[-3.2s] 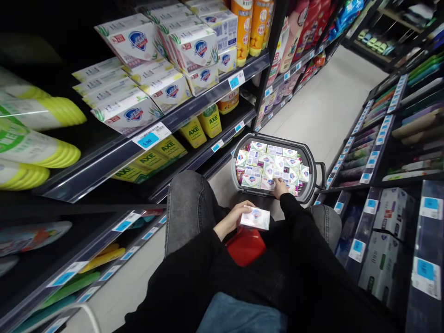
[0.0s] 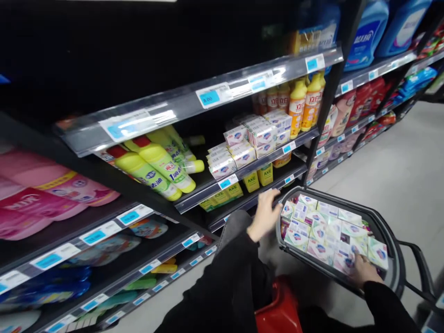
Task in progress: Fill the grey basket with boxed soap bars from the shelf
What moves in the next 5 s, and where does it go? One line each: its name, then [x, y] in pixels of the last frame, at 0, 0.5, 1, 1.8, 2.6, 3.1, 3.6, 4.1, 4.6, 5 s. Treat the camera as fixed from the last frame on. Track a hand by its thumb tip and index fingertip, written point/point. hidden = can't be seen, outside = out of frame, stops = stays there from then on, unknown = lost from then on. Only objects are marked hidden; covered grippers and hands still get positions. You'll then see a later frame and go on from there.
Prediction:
white Safeguard soap box: [236, 135] [235, 135] [212, 198] [301, 211] [311, 219] [312, 227] [316, 230] stops
left hand: [280, 204]/[281, 192] [232, 139]/[231, 132] [220, 171]/[231, 172] [301, 213]/[296, 202] [313, 220]/[309, 209] [310, 225]/[304, 217] [313, 228]/[311, 222] [312, 229]/[312, 223] [318, 241]/[323, 227] [314, 216]/[314, 207]
right hand: [352, 274]/[354, 254] [352, 261]/[358, 252] [348, 251]/[355, 243] [349, 248]/[355, 239] [347, 240]/[350, 233] [348, 241]/[349, 236] [347, 242]/[349, 238] [347, 243]/[349, 239] [346, 244]/[348, 241] [329, 262]/[333, 243]

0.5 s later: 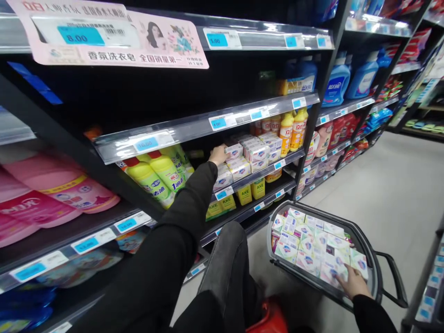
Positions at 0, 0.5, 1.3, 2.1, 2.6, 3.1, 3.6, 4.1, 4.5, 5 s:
white Safeguard soap box: [233, 152] [214, 204] [290, 223] [299, 232] [301, 240] [304, 243] [305, 245] [308, 245] [306, 245] hidden
left hand: [230, 155]/[230, 149] [222, 181]/[231, 183] [290, 225]/[286, 215] [301, 233]/[297, 222] [299, 238]/[293, 230] [301, 241]/[300, 235] [301, 242]/[301, 236] [306, 254]/[310, 240] [301, 228]/[302, 219] [248, 154]/[242, 145]
right hand: [337, 273]/[342, 264] [333, 262]/[339, 255] [334, 259]/[338, 250] [331, 251]/[334, 245] [332, 252]/[333, 248] [332, 253]/[333, 250] [331, 254]/[333, 250] [331, 255]/[333, 252] [316, 274]/[320, 256] [317, 279]/[317, 263]

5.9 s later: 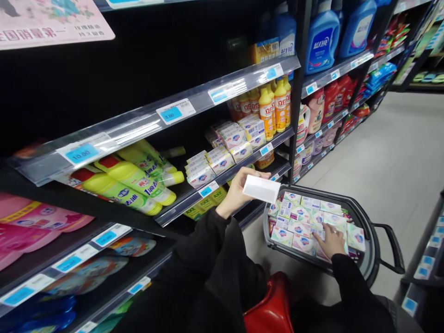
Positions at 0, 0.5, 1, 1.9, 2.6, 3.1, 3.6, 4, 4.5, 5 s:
white Safeguard soap box: [262, 189] [281, 199] [285, 216] [284, 219] [285, 217] [285, 216] [288, 213] [287, 214] stops
left hand: [263, 197]/[255, 179] [285, 202]/[279, 203] [284, 217]/[281, 216] [282, 230]/[272, 219] [279, 226]/[276, 222] [279, 226]/[278, 223] [295, 222]/[289, 208] [290, 248]/[285, 215] [281, 244]/[280, 220] [282, 244]/[280, 219]
right hand: [316, 232]/[322, 224] [321, 233]/[326, 225] [309, 232]/[309, 222] [309, 234]/[309, 223] [307, 236]/[310, 222] [306, 235]/[310, 223] [304, 240]/[306, 221] [310, 256]/[316, 230] [315, 257]/[318, 242] [315, 254]/[319, 243]

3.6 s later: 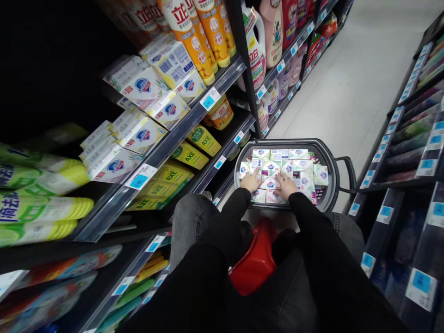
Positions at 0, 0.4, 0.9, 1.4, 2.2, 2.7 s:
left hand: [264, 180]/[257, 168] [263, 205]/[254, 175] [254, 204]/[250, 182] [255, 203]/[250, 180] [255, 204]/[249, 179] [254, 204]/[246, 179]
right hand: [275, 193]/[275, 175] [281, 205]/[285, 181] [285, 204]/[287, 191] [285, 202]/[288, 191] [279, 188]/[288, 175] [260, 176]/[261, 166]

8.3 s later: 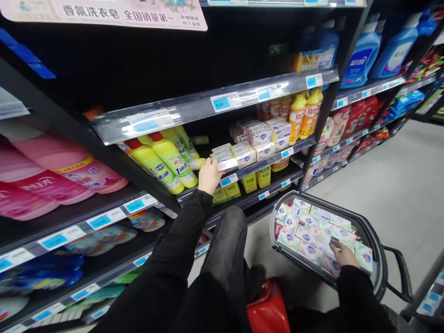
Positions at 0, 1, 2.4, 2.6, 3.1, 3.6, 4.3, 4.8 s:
white Safeguard soap box: [226, 165] [309, 253] hidden hidden hidden hidden hidden hidden
left hand: [221, 171]/[218, 164] [314, 257]/[303, 249] [294, 251]/[294, 247] [294, 251]/[294, 247] [292, 253]/[293, 247] [293, 249]/[293, 246] [248, 145]/[243, 135] [256, 141]/[258, 133]
right hand: [330, 243]/[330, 243] [315, 259]/[314, 256] [311, 214]/[319, 213] [310, 215]/[318, 214] [308, 216]/[319, 215] [339, 219]/[344, 222] [328, 255]/[328, 258] [329, 254]/[326, 255]

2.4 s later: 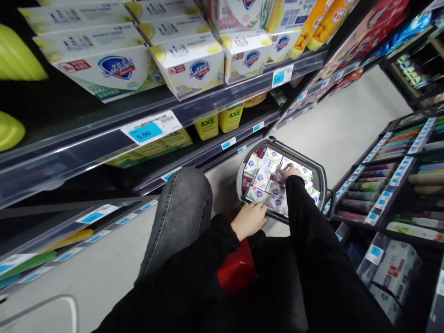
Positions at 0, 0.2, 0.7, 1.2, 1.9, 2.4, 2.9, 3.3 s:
white Safeguard soap box: hidden hidden hidden hidden hidden outside hidden [323, 184]
left hand: [266, 219]/[265, 212] [266, 219]/[264, 212] [264, 220]/[263, 212] [264, 216]/[263, 210] [204, 14]/outside [229, 12]/outside unknown
right hand: [279, 170]/[286, 167] [278, 171]/[285, 169] [277, 172]/[285, 170] [309, 179]/[310, 180] [291, 210]/[288, 210] [290, 207]/[286, 206] [288, 205]/[284, 205] [293, 206]/[288, 204]

